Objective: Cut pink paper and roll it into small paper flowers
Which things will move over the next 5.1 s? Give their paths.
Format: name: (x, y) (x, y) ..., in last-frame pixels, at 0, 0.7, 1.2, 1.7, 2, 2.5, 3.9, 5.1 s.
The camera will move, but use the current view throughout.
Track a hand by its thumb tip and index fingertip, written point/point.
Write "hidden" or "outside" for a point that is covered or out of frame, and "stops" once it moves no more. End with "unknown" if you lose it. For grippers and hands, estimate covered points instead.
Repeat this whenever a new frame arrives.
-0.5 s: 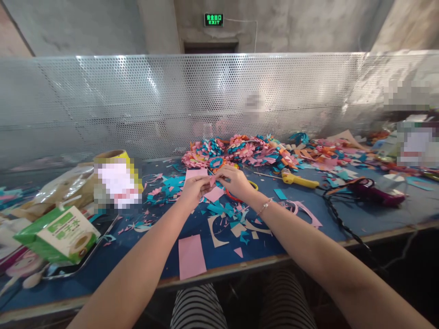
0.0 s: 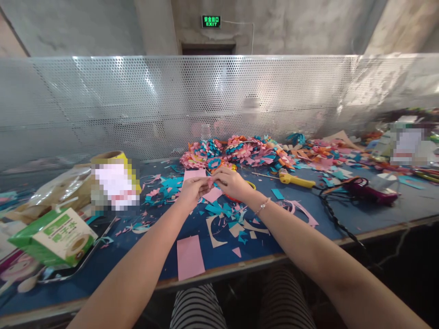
right hand: (216, 181)/(210, 183) (209, 177)/(211, 178) (209, 176)/(210, 176) (213, 179)/(207, 176) (212, 180)/(209, 174) (213, 184)/(209, 182) (215, 181)/(212, 183) (214, 177)/(215, 180)

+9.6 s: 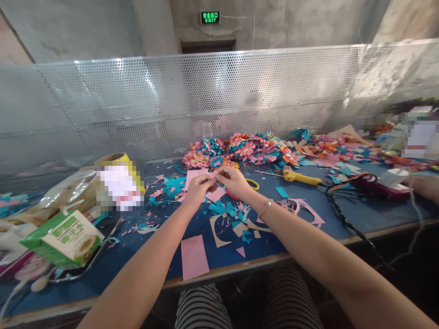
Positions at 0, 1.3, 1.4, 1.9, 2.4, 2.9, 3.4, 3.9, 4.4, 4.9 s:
left hand: (216, 180)/(214, 185) (211, 176)/(209, 176) stops

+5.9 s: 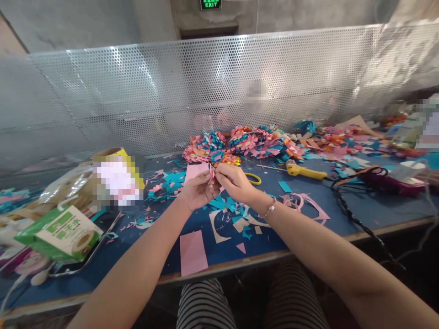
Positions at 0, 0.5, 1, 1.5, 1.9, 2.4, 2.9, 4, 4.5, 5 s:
right hand: (218, 174)/(222, 184) (219, 175)/(224, 184) (220, 173)/(224, 182) (220, 172)/(224, 182) (221, 173)/(223, 177) (219, 172)/(216, 170) (218, 171)/(216, 170) (216, 172)/(211, 171) (215, 174)/(211, 174) (219, 169)/(216, 171)

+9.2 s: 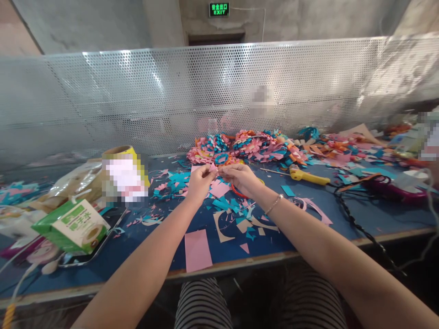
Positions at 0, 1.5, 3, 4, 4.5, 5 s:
right hand: (223, 170)/(220, 171) (220, 172)/(221, 171) (219, 174)/(219, 176) (221, 176)/(217, 176) stops

